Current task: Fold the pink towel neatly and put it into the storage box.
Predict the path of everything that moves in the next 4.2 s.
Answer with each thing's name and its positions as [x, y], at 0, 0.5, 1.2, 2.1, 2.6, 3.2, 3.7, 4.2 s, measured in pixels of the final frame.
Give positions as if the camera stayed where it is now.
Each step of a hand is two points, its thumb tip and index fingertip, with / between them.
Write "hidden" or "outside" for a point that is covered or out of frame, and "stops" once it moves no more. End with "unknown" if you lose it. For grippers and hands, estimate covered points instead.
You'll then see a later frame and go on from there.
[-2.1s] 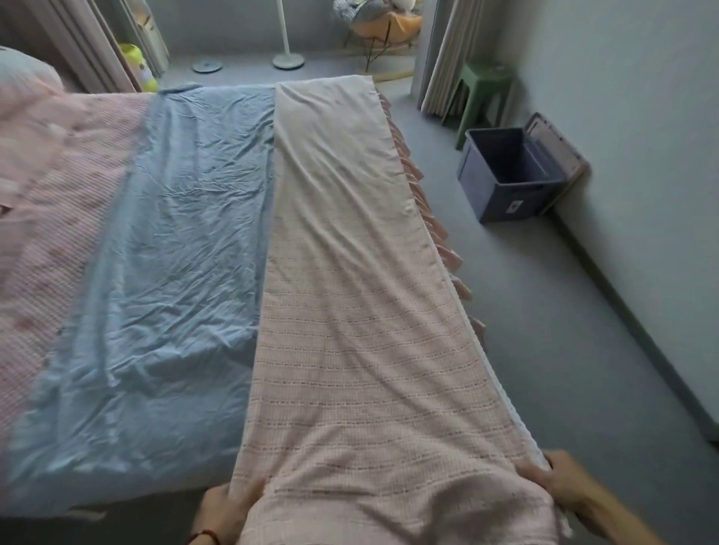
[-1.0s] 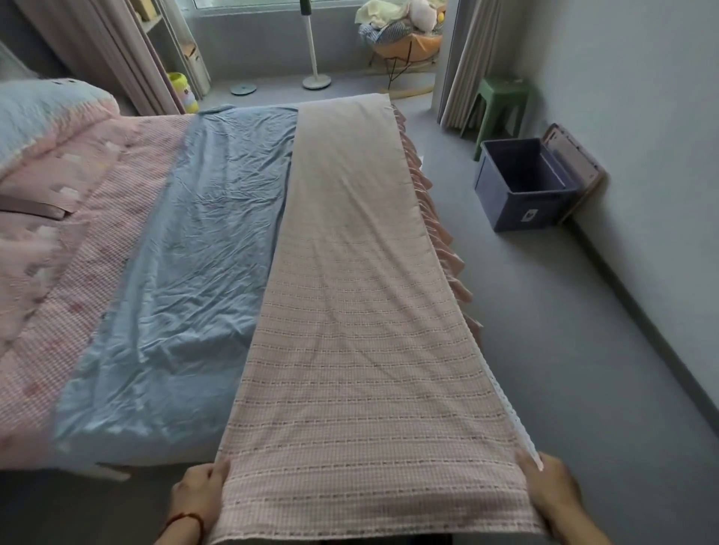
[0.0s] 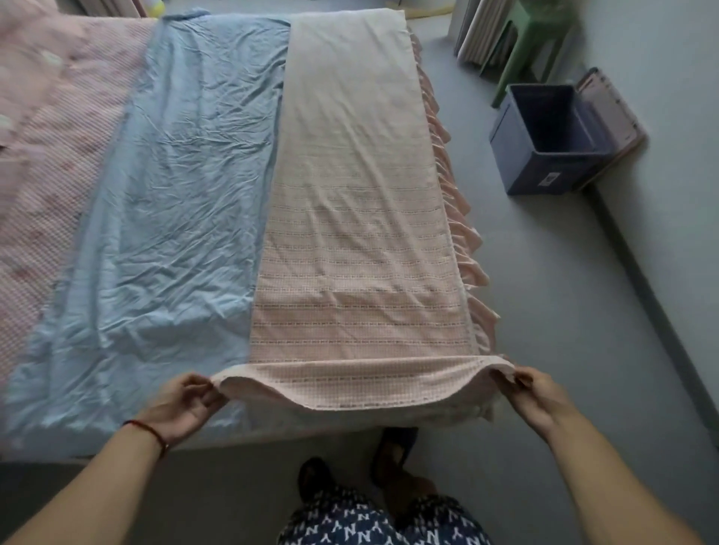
pink checked towel: [357, 225] [364, 247] [364, 255] [364, 254] [363, 261] [363, 272] [361, 269] [358, 177]
left hand: [220, 389]/[223, 382] [254, 321]/[237, 336] [260, 281]/[254, 298] [248, 372]/[251, 387] [258, 347]/[257, 356] [310, 381]/[306, 351] [259, 396]/[290, 365] [232, 252]/[238, 240]
right hand: [497, 368]/[498, 368] [464, 314]/[465, 326] [453, 285]/[456, 290] [461, 356]/[463, 352] [459, 357]/[466, 376] [417, 398]/[418, 358] [452, 383]/[427, 365] [470, 250]/[471, 246]

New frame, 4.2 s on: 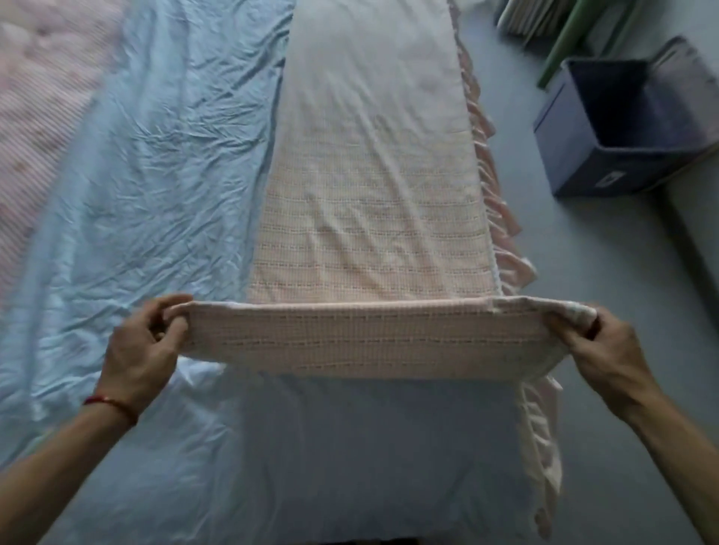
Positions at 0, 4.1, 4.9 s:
pink checked towel: [376, 208] [389, 216] [407, 75]
left hand: [186, 319]/[195, 301] [373, 320]/[363, 337] [382, 94]/[365, 115]
right hand: [547, 322]/[550, 319] [406, 256]/[389, 231] [397, 96]/[398, 121]

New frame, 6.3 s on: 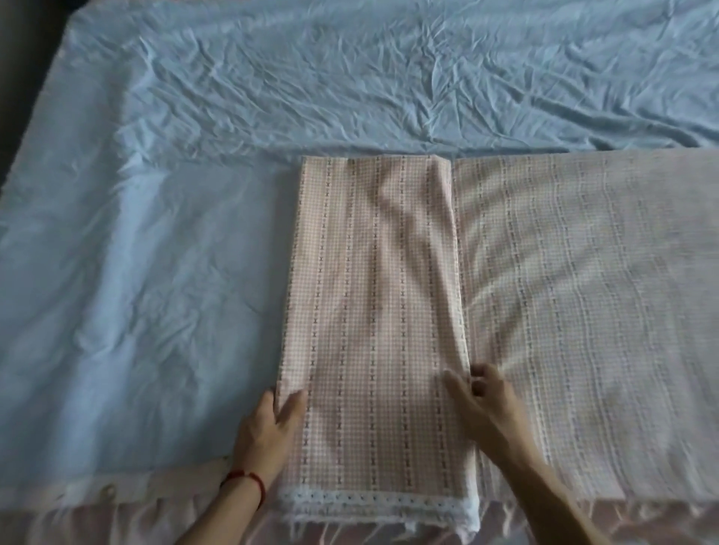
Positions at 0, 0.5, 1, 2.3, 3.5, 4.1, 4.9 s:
pink checked towel: [483, 331] [480, 324] [445, 287] [518, 310] [675, 308] [596, 282] [608, 288]
left hand: [301, 392]/[287, 413] [353, 302]/[343, 258] [368, 204]/[351, 170] [373, 277]/[371, 252] [503, 308]/[476, 324] [498, 193]/[488, 162] [509, 266]/[466, 239]
right hand: [445, 374]/[461, 379] [397, 269]/[409, 227] [418, 188]/[439, 156] [437, 291]/[441, 255] [649, 258]/[643, 284] [568, 205]/[584, 171] [555, 209]/[578, 172]

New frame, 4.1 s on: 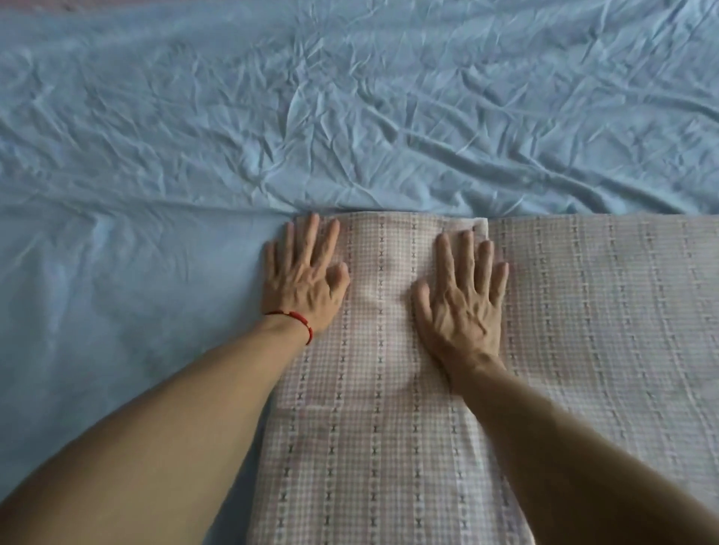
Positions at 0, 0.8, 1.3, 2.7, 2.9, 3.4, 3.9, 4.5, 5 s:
pink checked towel: [449, 393] [456, 409] [548, 472] outside outside outside outside outside outside
left hand: [339, 267]/[334, 225] [315, 380]/[274, 336] [287, 496]/[276, 531] [599, 421]/[577, 358] [584, 356]/[509, 310] [565, 306]/[524, 315] outside outside outside
right hand: [425, 285]/[450, 240] [419, 285]/[449, 238] outside outside outside outside outside outside outside

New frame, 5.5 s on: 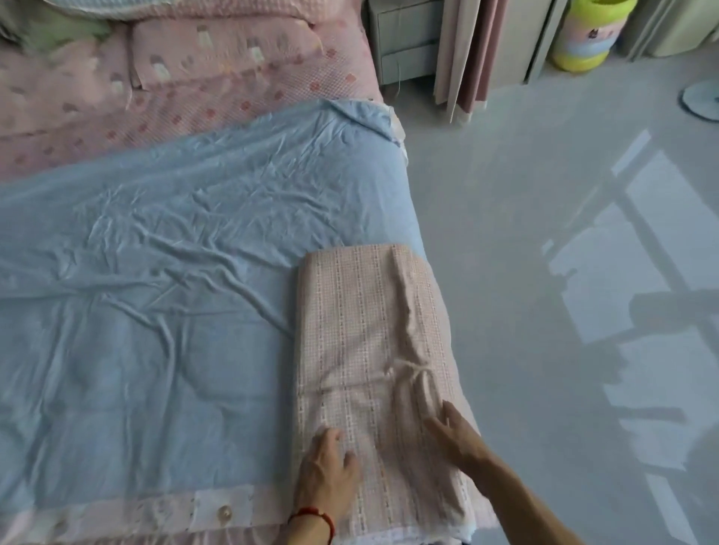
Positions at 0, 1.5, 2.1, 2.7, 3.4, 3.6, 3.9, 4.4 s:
pink checked towel: [376, 388] [452, 408] hidden hidden hidden hidden hidden hidden
left hand: [348, 451]/[342, 434] [337, 216]/[356, 225] unknown
right hand: [419, 417]/[429, 411] [603, 488]/[595, 459] unknown

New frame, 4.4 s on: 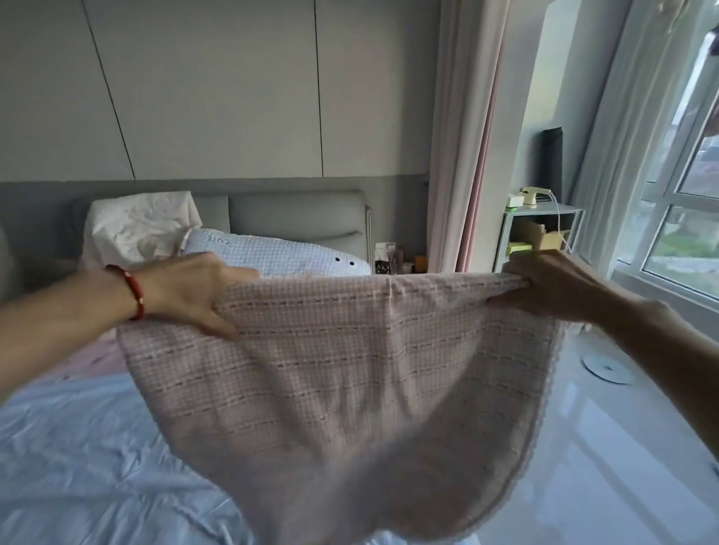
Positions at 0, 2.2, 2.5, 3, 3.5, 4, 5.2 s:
pink checked towel: [348, 399] [345, 540] [346, 543] [346, 526] [339, 498] [339, 504] [347, 541]
left hand: [245, 339]/[252, 303] outside outside [250, 534]/[235, 530] [298, 447]/[295, 415] [288, 431]/[279, 431] outside/[251, 540]
right hand: [486, 300]/[508, 292] outside [416, 544]/[431, 511] [419, 518]/[439, 507] [369, 440]/[387, 412] [372, 417]/[379, 415] [414, 510]/[426, 507]

